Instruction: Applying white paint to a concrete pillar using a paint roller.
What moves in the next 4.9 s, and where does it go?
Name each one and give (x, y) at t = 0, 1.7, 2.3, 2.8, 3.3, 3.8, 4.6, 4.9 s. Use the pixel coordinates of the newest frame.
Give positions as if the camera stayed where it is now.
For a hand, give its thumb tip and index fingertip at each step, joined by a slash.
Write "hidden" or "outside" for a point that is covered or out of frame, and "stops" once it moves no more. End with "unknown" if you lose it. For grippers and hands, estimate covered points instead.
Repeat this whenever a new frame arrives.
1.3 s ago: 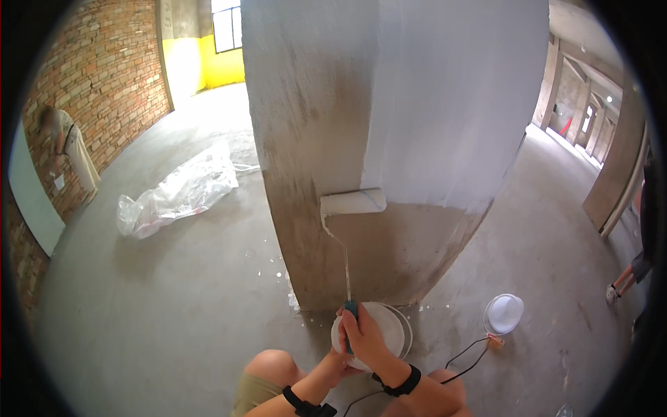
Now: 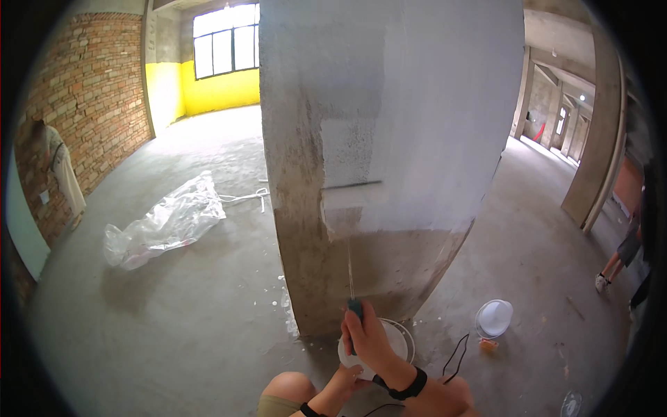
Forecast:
paint roller with teal handle: (347, 240) (350, 277) (346, 278) (346, 254) (340, 237) (348, 277) (358, 211) (353, 272)
right hand: (347, 314)/(346, 311) (356, 343)/(363, 323) (354, 344)/(363, 322) (360, 327)/(364, 298) (348, 318)/(355, 289) (350, 343)/(358, 320) (357, 301)/(366, 271) (354, 337)/(360, 313)

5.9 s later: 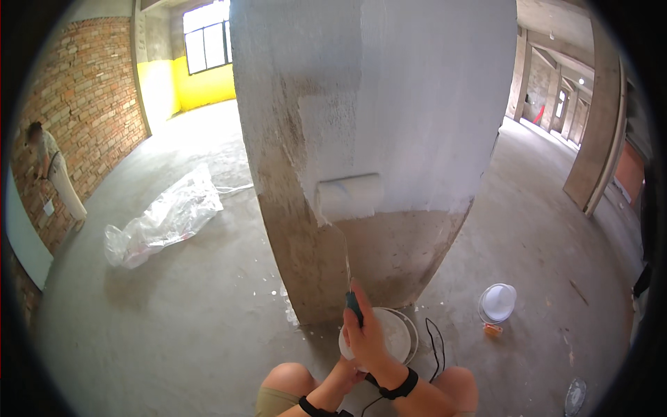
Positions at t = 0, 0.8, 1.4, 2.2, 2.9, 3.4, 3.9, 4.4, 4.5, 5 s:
paint roller with teal handle: (344, 238) (342, 244) (343, 229) (331, 51) (350, 145) (320, 241) (272, 89) (282, 112) (288, 138) (317, 238)
right hand: (348, 314)/(354, 286) (345, 316)/(354, 288) (352, 308)/(361, 277) (343, 157)/(348, 116) (369, 252)/(372, 213) (331, 311)/(337, 282) (280, 198)/(292, 154) (300, 217)/(309, 174) (306, 240)/(313, 201) (329, 311)/(335, 281)

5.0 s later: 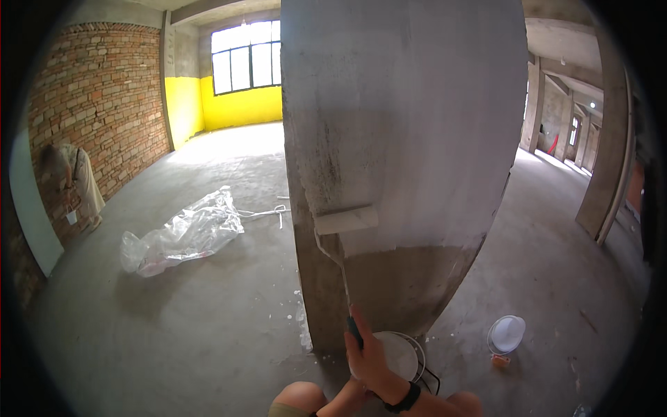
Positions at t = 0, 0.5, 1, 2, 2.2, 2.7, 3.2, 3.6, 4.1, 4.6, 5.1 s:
paint roller with teal handle: (341, 267) (320, 288) (282, 204) (404, 347) (398, 374) (391, 379) (388, 378) (398, 378) (445, 363) (432, 355) (444, 348)
small white paint bucket: (388, 360) (388, 361) (386, 356) (376, 357) (379, 361) (384, 364) (384, 365) (376, 360) (373, 358) (383, 362) (382, 359)
left hand: (371, 373)/(375, 371) (367, 371)/(371, 367) (369, 370)/(373, 367) (362, 377)/(363, 370) (365, 381)/(365, 373) (369, 384)/(367, 370) (371, 384)/(369, 371) (363, 379)/(363, 369) (358, 377)/(360, 368) (368, 381)/(371, 373) (365, 378)/(370, 371)
right hand: (347, 335)/(355, 308) (331, 349)/(336, 323) (301, 292)/(307, 255) (446, 371)/(447, 356) (445, 388)/(444, 375) (438, 389)/(436, 380) (433, 389)/(432, 380) (446, 388)/(443, 377) (509, 377)/(501, 364) (477, 394)/(470, 390) (475, 392)/(455, 398)

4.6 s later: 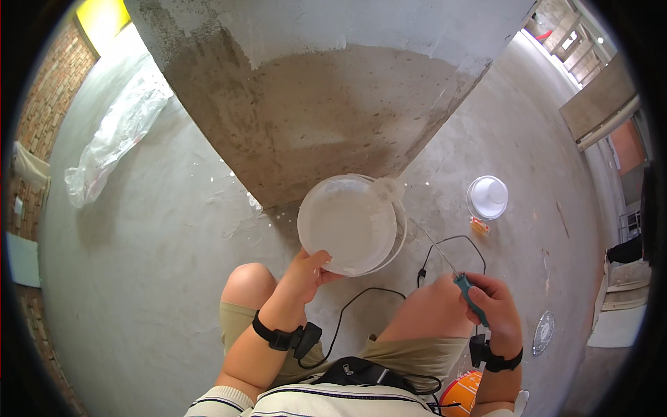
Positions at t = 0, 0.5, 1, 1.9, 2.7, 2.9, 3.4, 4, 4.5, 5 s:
paint roller with teal handle: (412, 220) (427, 213) (416, 213) (401, 214) (401, 213) (398, 213) (402, 216) (392, 219) (295, 143) (266, 114)
small white paint bucket: (347, 225) (344, 221) (344, 220) (344, 219) (345, 218) (346, 218) (344, 220) (341, 216) (342, 214) (343, 210)
left hand: (330, 254)/(334, 240) (325, 250)/(332, 238) (327, 251)/(329, 234) (326, 249)/(331, 236) (328, 247)/(333, 236) (328, 246)/(335, 236) (328, 251)/(329, 233) (327, 248)/(326, 226) (332, 236)/(333, 225) (333, 232)/(331, 222)
right hand: (470, 289)/(459, 278) (466, 285)/(442, 289) (455, 288)/(427, 289) (438, 282)/(413, 286) (440, 281)/(414, 290) (439, 279)/(409, 286) (450, 276)/(415, 286) (415, 292)/(407, 278) (328, 227)/(342, 197) (280, 211)/(289, 182)

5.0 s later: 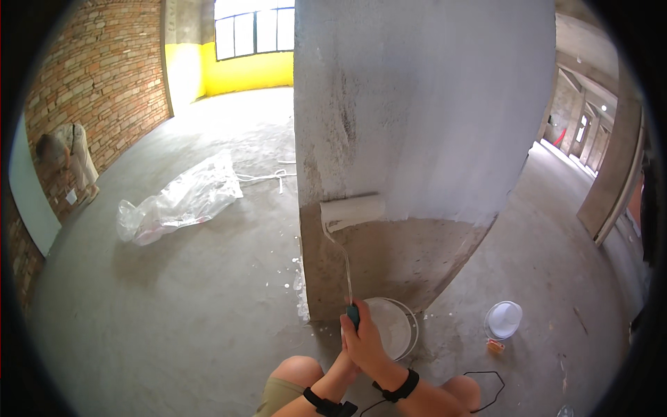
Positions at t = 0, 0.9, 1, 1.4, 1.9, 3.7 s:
paint roller with teal handle: (344, 250) (366, 184) (357, 213) (372, 254) (389, 194) (425, 193)
right hand: (343, 319)/(351, 301) (358, 268)/(364, 252) (353, 290)/(359, 277) (367, 320)/(373, 306) (381, 275)/(384, 262) (415, 270)/(411, 259)

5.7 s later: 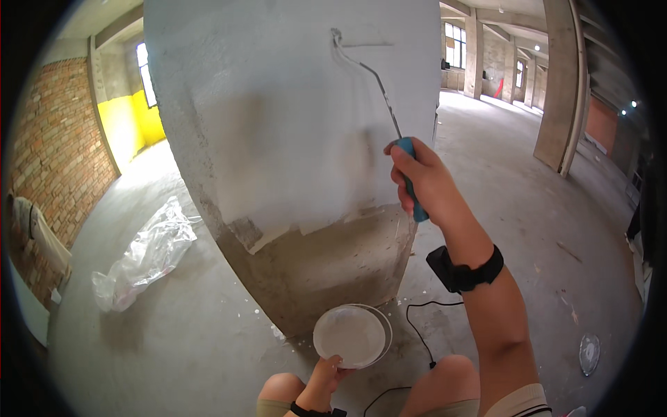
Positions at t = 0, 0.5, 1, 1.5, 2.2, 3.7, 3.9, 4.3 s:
paint roller with teal handle: (375, 76) (391, 181) (332, 247) (290, 294) (257, 257) (302, 284) (308, 278) (300, 243)
left hand: (341, 360)/(338, 346) (339, 359)/(338, 345) (344, 356)/(344, 347) (336, 367)/(336, 353) (317, 343)/(320, 325) (325, 341)/(326, 342) (333, 344)/(338, 342) (342, 349)/(342, 344)
right hand: (394, 153)/(389, 160) (412, 248)/(405, 249) (360, 317)/(358, 308) (310, 347)/(314, 339) (276, 322)/(277, 320) (314, 342)/(312, 342) (320, 332)/(318, 332) (316, 311)/(313, 311)

